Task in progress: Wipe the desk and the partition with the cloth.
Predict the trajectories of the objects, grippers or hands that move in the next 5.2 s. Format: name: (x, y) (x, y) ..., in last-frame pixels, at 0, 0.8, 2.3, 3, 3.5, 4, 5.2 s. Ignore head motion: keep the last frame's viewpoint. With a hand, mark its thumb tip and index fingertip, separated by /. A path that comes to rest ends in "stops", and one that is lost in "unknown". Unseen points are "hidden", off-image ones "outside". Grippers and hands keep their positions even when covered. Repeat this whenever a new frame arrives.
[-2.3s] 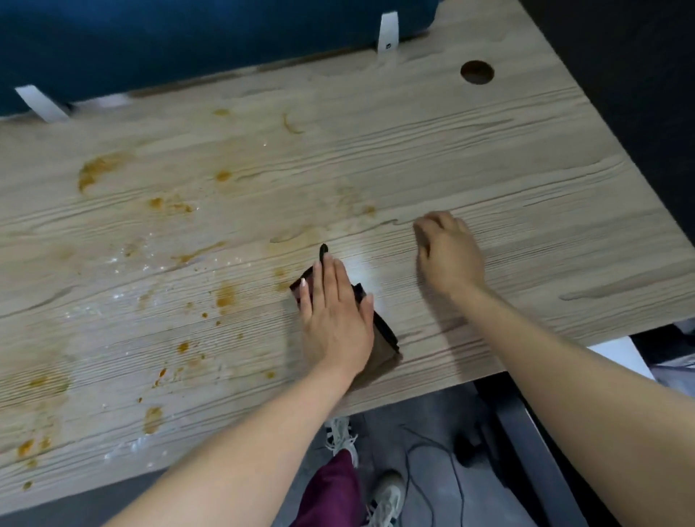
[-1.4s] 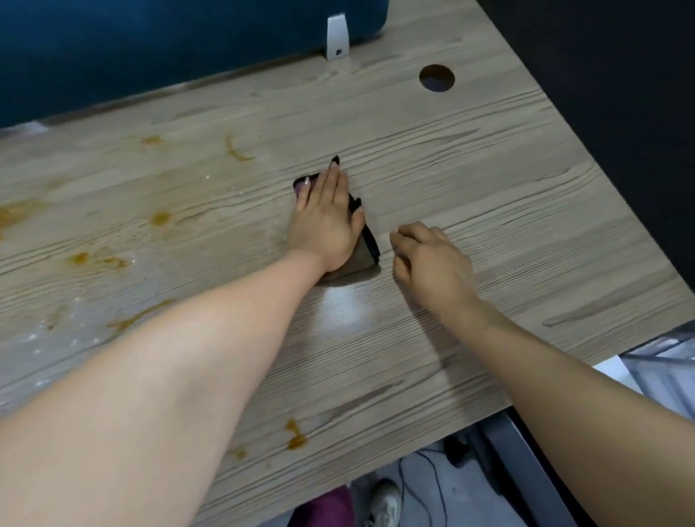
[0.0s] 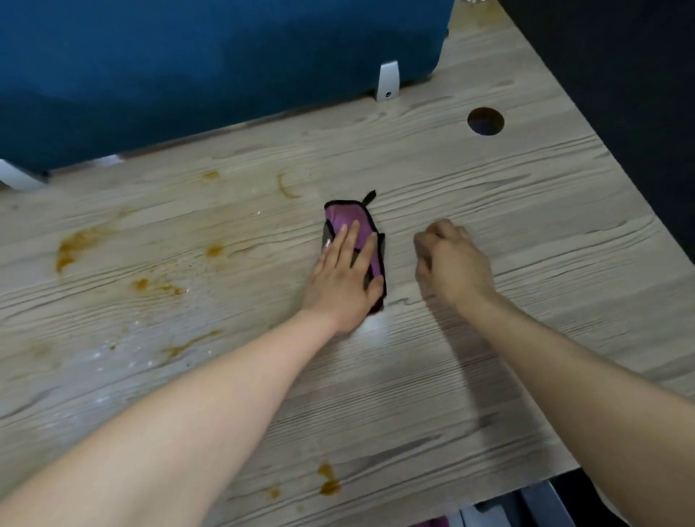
purple and gray cloth with black trim: (354, 254) (336, 148) (289, 175) (272, 162) (242, 189) (262, 199) (250, 215)
left hand: (379, 268)/(368, 224) (363, 153)/(344, 124) (311, 180)/(290, 145) (290, 169)/(278, 136) (264, 195)/(247, 164) (287, 206)/(267, 172) (278, 219)/(254, 191)
right hand: (425, 256)/(420, 242) (401, 166)/(399, 153) (352, 166)/(350, 152) (352, 165)/(349, 146) (352, 167)/(351, 150) (354, 168)/(351, 151) (339, 222)/(333, 200)

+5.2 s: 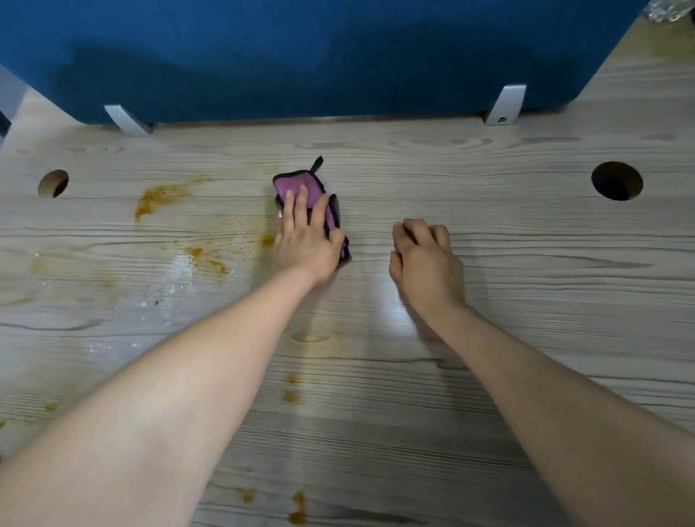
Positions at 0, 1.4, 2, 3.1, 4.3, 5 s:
purple and gray cloth with black trim: (311, 215) (349, 335) (326, 318) (320, 379) (292, 511) (246, 430)
left hand: (337, 226)/(322, 191) (364, 359)/(374, 308) (343, 339)/(348, 290) (336, 406)/(345, 350) outside/(318, 479) (274, 448)/(263, 396)
right hand: (397, 249)/(399, 223) (403, 336)/(402, 314) (392, 364)/(395, 345) (391, 430)/(394, 405) (387, 516)/(388, 479) (385, 521)/(388, 479)

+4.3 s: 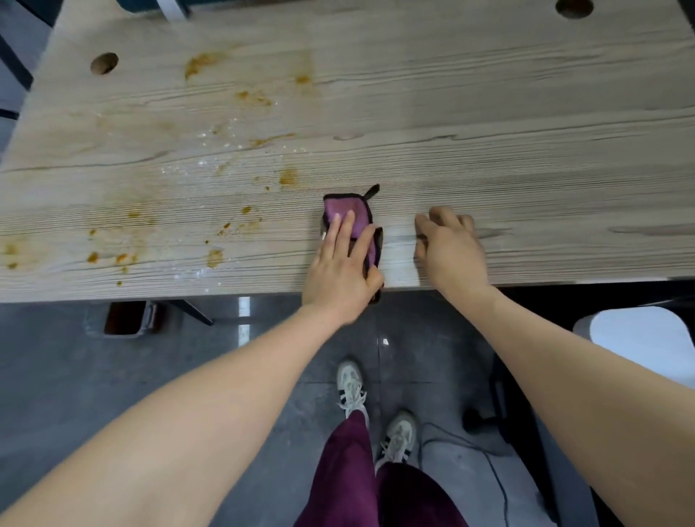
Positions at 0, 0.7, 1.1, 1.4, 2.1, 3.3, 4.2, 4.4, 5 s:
purple and gray cloth with black trim: (352, 246) (306, 204) (336, 222) (332, 220) (352, 209) (326, 106) (328, 32) (330, 24) (317, 25)
left hand: (374, 263)/(370, 219) (331, 213)/(317, 179) (353, 237)/(351, 195) (356, 234)/(346, 194) (368, 226)/(371, 184) (336, 118)/(343, 84) (344, 40)/(341, 12) (345, 30)/(341, 2) (333, 29)/(330, 4)
right hand: (426, 235)/(423, 219) (426, 236)/(423, 218) (425, 236)/(422, 214) (424, 234)/(422, 215) (426, 207)/(416, 206) (373, 131)/(374, 120) (372, 41)/(370, 41) (355, 33)/(358, 31) (353, 34)/(359, 35)

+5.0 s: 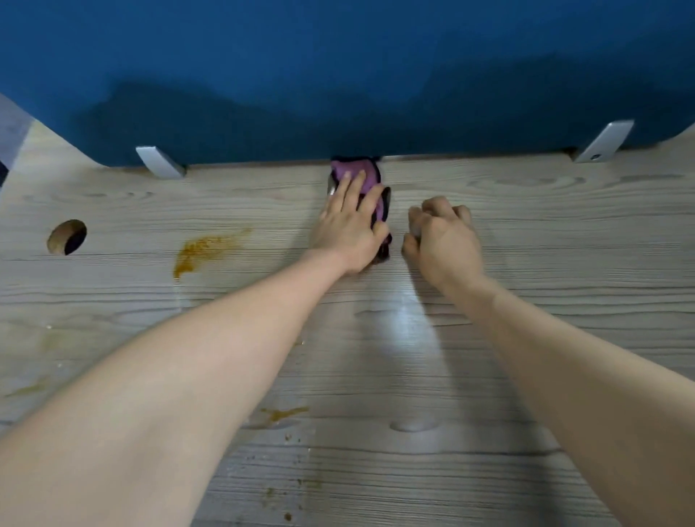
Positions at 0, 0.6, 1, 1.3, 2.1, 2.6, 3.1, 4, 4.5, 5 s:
purple and gray cloth with black trim: (359, 206) (344, 213) (349, 222) (288, 210) (343, 261) (341, 261) (279, 256) (298, 236) (240, 248) (247, 262)
left hand: (382, 218)/(378, 179) (356, 225)/(357, 185) (370, 231)/(362, 191) (309, 221)/(296, 187) (367, 272)/(357, 230) (242, 285)/(243, 245) (224, 300)/(227, 259) (111, 298)/(119, 257) stops
right hand: (412, 233)/(416, 225) (411, 231)/(416, 215) (413, 238)/(418, 225) (413, 231)/(417, 213) (414, 233)/(419, 223) (305, 254)/(317, 212) (241, 253)/(240, 216) (270, 226)/(279, 190) (214, 242)/(206, 215) (221, 250)/(218, 224)

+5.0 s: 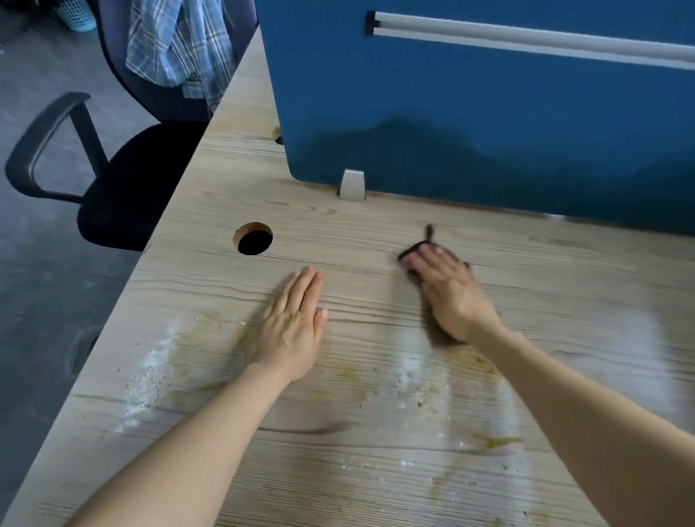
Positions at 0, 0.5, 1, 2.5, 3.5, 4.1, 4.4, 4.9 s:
purple and gray cloth with black trim: (444, 289) (426, 300) (454, 315) (526, 397) (534, 412) (501, 387) (631, 402) (620, 408)
left hand: (323, 306)/(316, 268) (320, 302)/(315, 266) (321, 302)/(315, 266) (435, 359)/(440, 321) stops
right hand: (425, 274)/(408, 249) (410, 290)/(391, 264) (426, 298)/(418, 268) (505, 380)/(505, 336) (607, 389)/(612, 348) (481, 385)/(478, 353) (605, 384)/(617, 353) (592, 396)/(607, 360)

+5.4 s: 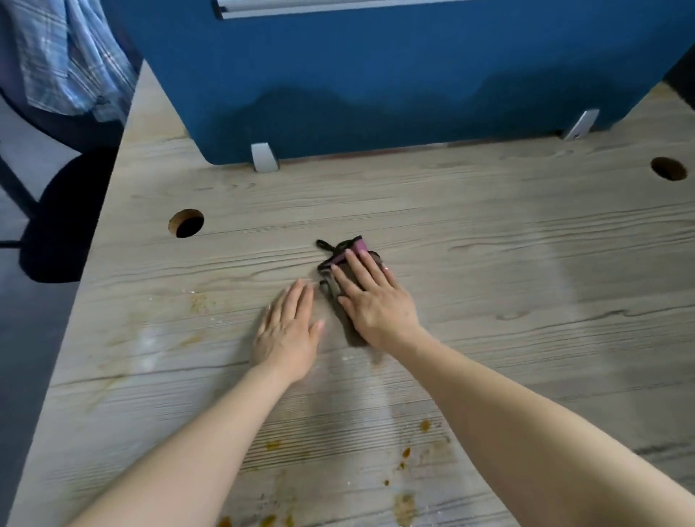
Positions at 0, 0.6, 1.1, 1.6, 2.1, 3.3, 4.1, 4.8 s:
purple and gray cloth with black trim: (358, 290) (383, 294) (384, 320) (470, 361) (517, 370) (393, 386) (439, 302) (380, 290)
left hand: (318, 312)/(305, 277) (316, 314)/(303, 279) (343, 321)/(335, 282) (405, 371)/(398, 330) (406, 369)/(397, 329) (340, 382)/(327, 342) (325, 395)/(313, 357) (324, 395)/(313, 357)
right hand: (342, 292)/(338, 260) (364, 296)/(360, 264) (359, 325)/(356, 291) (448, 369)/(447, 336) (491, 370)/(494, 331) (373, 399)/(370, 361) (418, 301)/(427, 268) (358, 294)/(361, 258)

